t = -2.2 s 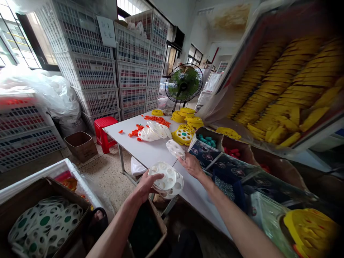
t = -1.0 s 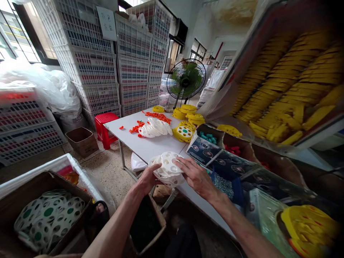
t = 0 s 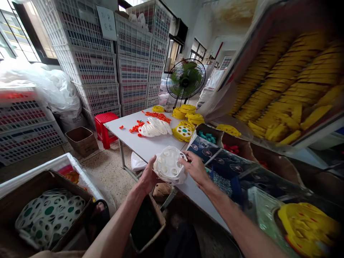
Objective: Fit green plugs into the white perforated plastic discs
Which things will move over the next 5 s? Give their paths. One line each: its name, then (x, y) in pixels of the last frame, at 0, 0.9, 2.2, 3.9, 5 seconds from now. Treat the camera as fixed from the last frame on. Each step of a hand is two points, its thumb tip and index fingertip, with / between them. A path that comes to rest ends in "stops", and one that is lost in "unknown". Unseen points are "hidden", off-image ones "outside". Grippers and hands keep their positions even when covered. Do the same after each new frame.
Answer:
stack of white perforated discs: (169, 166) (167, 168) (174, 154) (177, 169) (164, 168)
left hand: (156, 157)/(166, 160) (159, 155)/(168, 160) (169, 146)/(167, 144) (175, 168)/(173, 153) (165, 156)/(166, 155)
right hand: (179, 158)/(179, 154) (175, 181)/(166, 162) (169, 163)/(174, 139) (188, 161)/(184, 156) (175, 170)/(175, 163)

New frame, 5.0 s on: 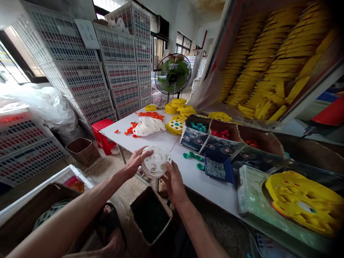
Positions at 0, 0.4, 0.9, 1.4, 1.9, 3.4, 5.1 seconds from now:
stack of white perforated discs: (156, 163) (142, 172) (142, 178) (140, 181) (140, 184) (142, 189) (134, 199)
white perforated disc: hidden (143, 170) (143, 176) (140, 179) (141, 182) (147, 184) hidden
green plug: hidden hidden (184, 154) (169, 164) (152, 183) (148, 184) hidden
left hand: (153, 152)/(157, 151) (140, 160)/(145, 160) (139, 165)/(143, 164) (137, 168)/(141, 166) (138, 172)/(141, 169) (143, 176)/(145, 174) (133, 171)/(137, 177)
right hand: (165, 162)/(166, 157) (183, 161)/(180, 158) (184, 156)/(182, 157) (171, 160)/(170, 161) (151, 182)/(150, 180) (148, 183)/(156, 168) (92, 179)/(91, 172)

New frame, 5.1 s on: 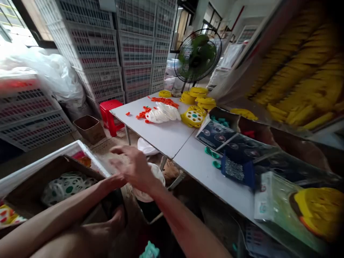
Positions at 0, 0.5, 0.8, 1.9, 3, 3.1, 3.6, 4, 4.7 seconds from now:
stack of white perforated discs: (149, 184) (157, 173) (156, 170) (156, 168) (155, 168) (156, 169) (156, 169) (156, 172) (157, 176)
green plug: (217, 164) (218, 164) (209, 164) (163, 167) (159, 166) (161, 168) (159, 166) (158, 166) (160, 168)
left hand: (150, 157)/(152, 163) (157, 156)/(157, 161) (153, 154)/(154, 159) (155, 155)/(155, 154) (155, 154)/(156, 155) (156, 155)/(156, 156) (156, 154)/(155, 158) (154, 152)/(156, 156) (149, 149)/(159, 159)
right hand: (111, 159)/(110, 151) (217, 164)/(215, 163) (216, 162)/(214, 165) (165, 169)/(163, 164) (160, 167)/(166, 157) (159, 168)/(166, 157) (157, 167)/(164, 157) (164, 167)/(163, 155) (164, 169)/(165, 157)

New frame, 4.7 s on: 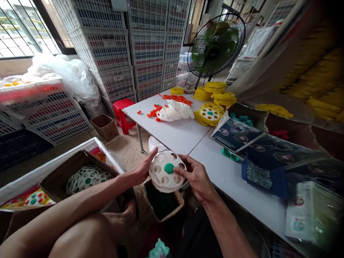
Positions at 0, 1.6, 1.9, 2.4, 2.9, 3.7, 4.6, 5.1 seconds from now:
stack of white perforated discs: (166, 176) (155, 178) (165, 170) (166, 169) (167, 179) (164, 160) (166, 156) (164, 154)
white perforated disc: (168, 169) (153, 151) hidden hidden hidden hidden hidden hidden
white perforated disc: hidden hidden (164, 166) (165, 166) (167, 175) (165, 160) (168, 158) (165, 156)
green plug: (234, 158) (234, 158) (227, 158) (217, 160) (207, 161) (176, 160) (172, 159) (169, 157)
left hand: (158, 148)/(168, 158) (162, 151)/(165, 152) (163, 152)/(166, 154) (162, 151)/(166, 154) (166, 158)/(171, 164) (160, 146)/(162, 148) (163, 149)/(165, 145) (161, 146)/(163, 144)
right hand: (173, 169)/(174, 156) (144, 150)/(142, 145) (224, 157)/(222, 152) (236, 156)/(232, 159) (208, 155)/(208, 153) (177, 161)/(177, 157) (171, 159)/(175, 160) (169, 155)/(172, 158)

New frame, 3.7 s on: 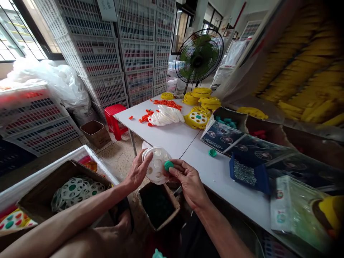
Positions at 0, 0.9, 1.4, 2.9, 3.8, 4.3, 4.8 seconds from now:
stack of white perforated discs: (157, 166) (159, 161) (157, 160) (157, 174) (154, 173) (150, 169) (157, 172)
white perforated disc: (159, 166) (161, 164) (158, 161) (158, 169) (153, 149) hidden hidden
white perforated disc: hidden hidden hidden hidden hidden (149, 166) (156, 171)
green plug: (168, 166) (163, 165) (161, 163) (158, 168) (155, 148) hidden hidden
left hand: (153, 152)/(155, 153) (156, 155)/(158, 151) (153, 152)/(156, 149) (150, 152)/(157, 160) (146, 154)/(151, 157) (144, 153)/(148, 155) (157, 158)/(159, 157)
right hand: (169, 167)/(169, 162) (164, 165)/(167, 165) (161, 161)/(165, 163) (156, 167)/(167, 156) (160, 145)/(165, 142) (153, 154)/(154, 145) unknown

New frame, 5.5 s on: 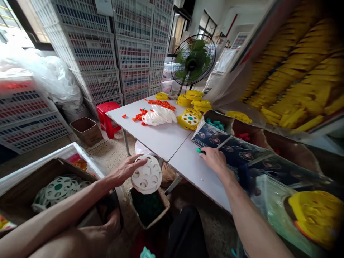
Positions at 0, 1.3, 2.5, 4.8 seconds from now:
stack of white perforated discs: (147, 175) (145, 186) (146, 196) hidden
white perforated disc: (146, 173) (146, 183) (148, 191) hidden
green plug: (200, 150) (182, 157) (149, 187) hidden
left hand: (147, 159)/(149, 159) (151, 167)/(152, 169) (154, 171)/(153, 181) unknown
right hand: (200, 154)/(200, 151) (185, 158)/(182, 153) (151, 185)/(152, 179) (154, 151)/(152, 146)

